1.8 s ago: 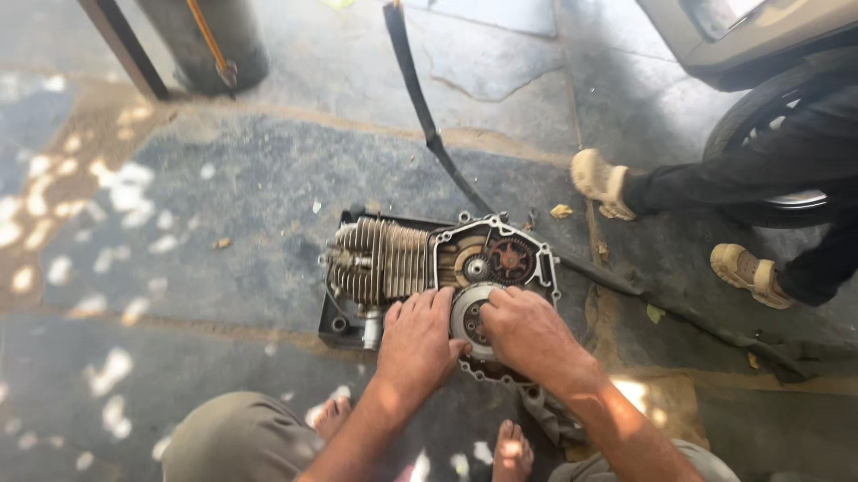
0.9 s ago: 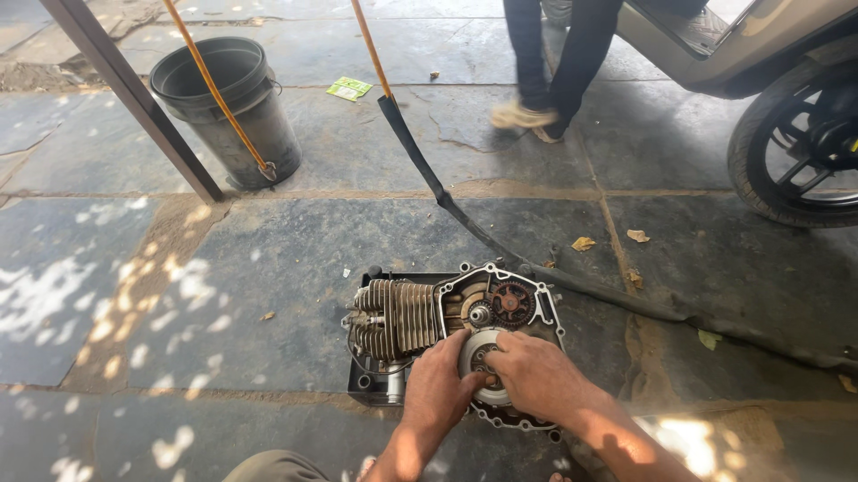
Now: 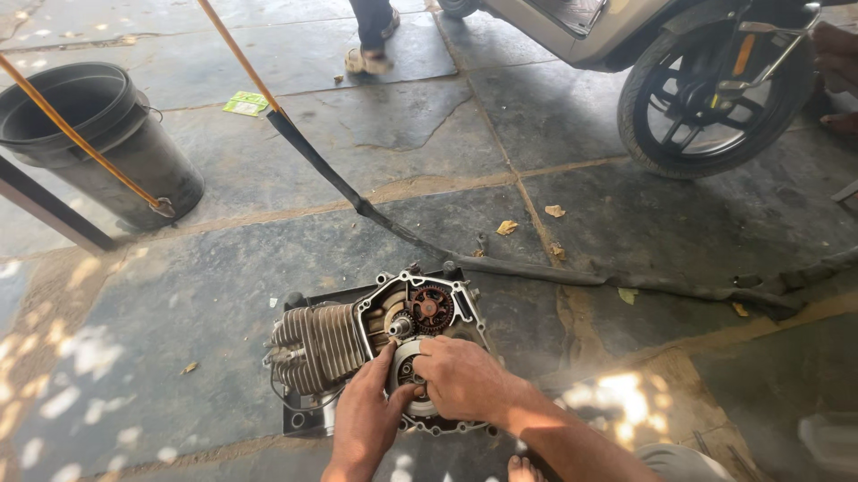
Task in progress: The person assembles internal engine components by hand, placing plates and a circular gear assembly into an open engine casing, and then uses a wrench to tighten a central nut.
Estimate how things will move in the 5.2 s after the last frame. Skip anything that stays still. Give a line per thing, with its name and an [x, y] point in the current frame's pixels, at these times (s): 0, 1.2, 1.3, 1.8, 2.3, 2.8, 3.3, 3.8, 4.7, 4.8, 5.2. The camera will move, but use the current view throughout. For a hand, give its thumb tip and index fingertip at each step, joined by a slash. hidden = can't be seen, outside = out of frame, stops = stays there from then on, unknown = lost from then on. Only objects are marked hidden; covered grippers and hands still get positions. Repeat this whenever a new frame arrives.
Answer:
left hand: [418, 389]/[388, 339] [428, 391]/[386, 338] [427, 390]/[386, 340] [425, 393]/[386, 339] [413, 391]/[386, 344] [413, 390]/[383, 342] [411, 392]/[382, 341] [399, 393]/[375, 340] [382, 386]/[374, 329] [382, 390]/[375, 329] [390, 393]/[372, 337]
right hand: [433, 380]/[429, 380] [434, 382]/[424, 383] [434, 379]/[426, 382] [427, 385]/[426, 384] [425, 383]/[424, 384] [423, 385]/[421, 384] [419, 392]/[419, 382] [417, 397]/[417, 383] [411, 397]/[412, 390] [411, 396]/[411, 388] [411, 393]/[413, 382]

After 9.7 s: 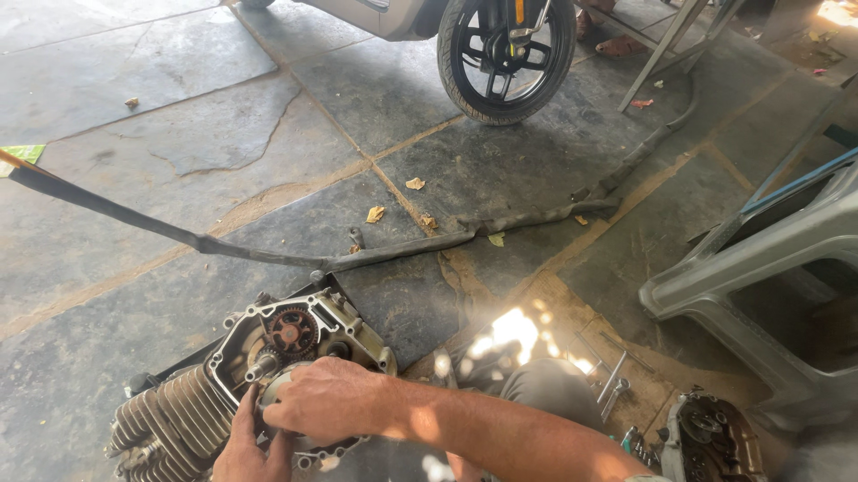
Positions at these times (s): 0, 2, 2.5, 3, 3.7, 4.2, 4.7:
right hand: [295, 423]/[296, 414] [305, 391]/[302, 383] [300, 399]/[310, 391] [297, 405]/[301, 399] [281, 424]/[292, 411] [293, 433]/[298, 418] [296, 432]/[308, 419]

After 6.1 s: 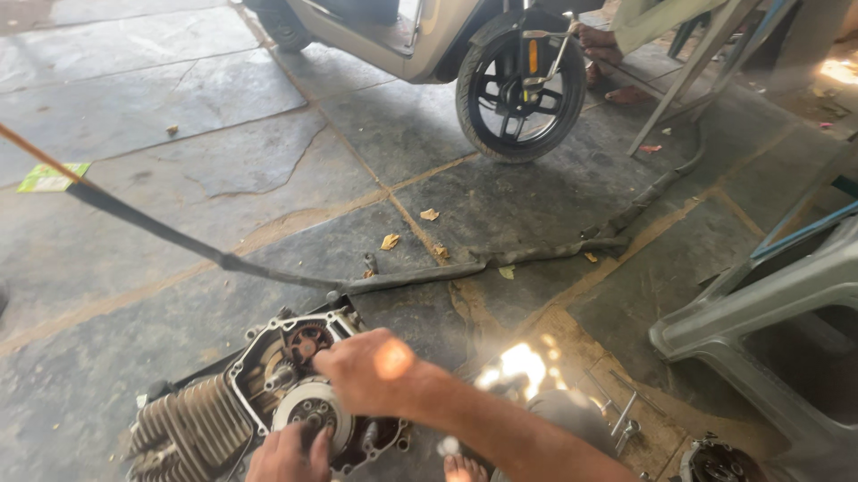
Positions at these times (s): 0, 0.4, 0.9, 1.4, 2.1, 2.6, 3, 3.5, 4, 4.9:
silver combination wrench: hidden hidden hidden hidden hidden hidden outside [600, 447] [603, 350] [365, 335]
central steel nut: hidden hidden [320, 421] [315, 418] [307, 414] [307, 414] [307, 414] [307, 414] [300, 420] [286, 430]
left hand: [328, 434]/[305, 425] [324, 434]/[312, 435] [326, 426]/[314, 433] [335, 423]/[330, 421] [270, 414]/[250, 401] [325, 407]/[302, 394] [308, 412]/[291, 408] [314, 415]/[270, 391] [308, 435]/[251, 402] [348, 445]/[244, 404]
right hand: [338, 376]/[339, 374] [358, 386]/[365, 369] [379, 389]/[380, 366] [382, 386]/[377, 359] [508, 243]/[514, 228] [661, 429]/[662, 433] outside [587, 458]/[594, 452] [596, 382]/[591, 368] [333, 374]/[371, 342]

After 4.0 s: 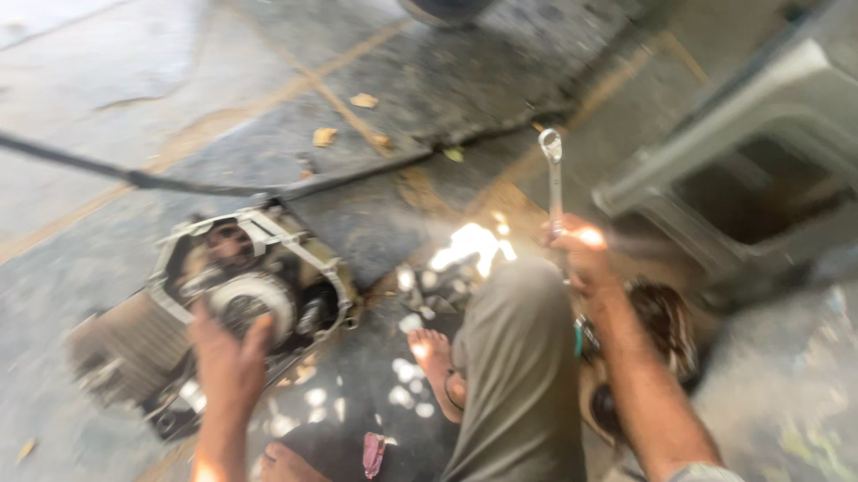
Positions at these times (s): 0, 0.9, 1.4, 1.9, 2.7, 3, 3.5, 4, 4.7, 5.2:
silver combination wrench: [556, 212] [305, 210] [298, 200] [329, 240] [331, 257] [317, 220] [259, 190] [330, 250] [334, 266] [331, 259]
central steel nut: [251, 301] [239, 313] stops
left hand: [268, 319]/[200, 295] [309, 321]/[189, 295] [305, 320]/[189, 296] [298, 318]/[183, 301] [297, 316]/[178, 304] [300, 319]/[177, 304] [300, 320]/[178, 303] [297, 317]/[177, 303] [292, 343]/[176, 294] [287, 356]/[185, 291]
right hand: [549, 242]/[545, 230] [276, 253]/[313, 217] [268, 254]/[296, 214] [290, 271]/[323, 250] [302, 273]/[309, 269] [271, 273]/[293, 245] [237, 273]/[257, 233] [272, 288]/[305, 269] [277, 298]/[310, 282] [273, 292]/[307, 276]

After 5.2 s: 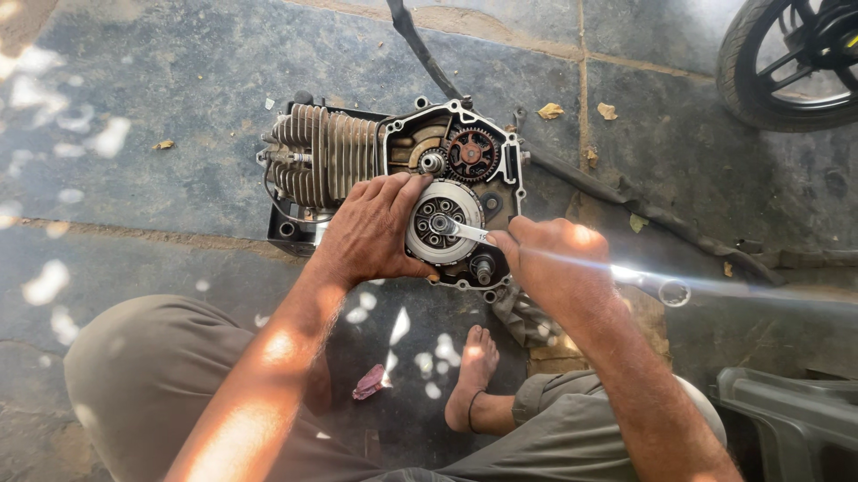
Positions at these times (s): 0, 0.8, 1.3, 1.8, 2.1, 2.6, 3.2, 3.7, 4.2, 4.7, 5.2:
silver combination wrench: [555, 257] [550, 266] [541, 280] [539, 272] [539, 272] [533, 277] [557, 227] [553, 232] [541, 259] [588, 223] [651, 235]
central steel nut: [438, 222] [434, 225] [436, 224] [435, 224] [434, 223] [433, 220] [437, 229] [434, 226] [432, 226] [426, 237] hidden
left hand: [435, 286]/[423, 171] [424, 277]/[417, 179] [432, 271]/[418, 180] [431, 275]/[420, 178] [432, 285]/[420, 177] [438, 270]/[418, 174] [437, 280]/[424, 182] [436, 278]/[420, 181] [432, 278]/[420, 181] [427, 275]/[420, 197] [408, 234]/[406, 222]
right hand: [489, 238]/[520, 249] [484, 244]/[516, 258] [488, 250]/[517, 271] [485, 245]/[511, 260] [483, 244]/[510, 260] [482, 246]/[506, 260] [484, 224]/[521, 230] [481, 221]/[513, 228] [481, 236]/[498, 247] [585, 203]/[570, 230] [681, 210]/[635, 238]

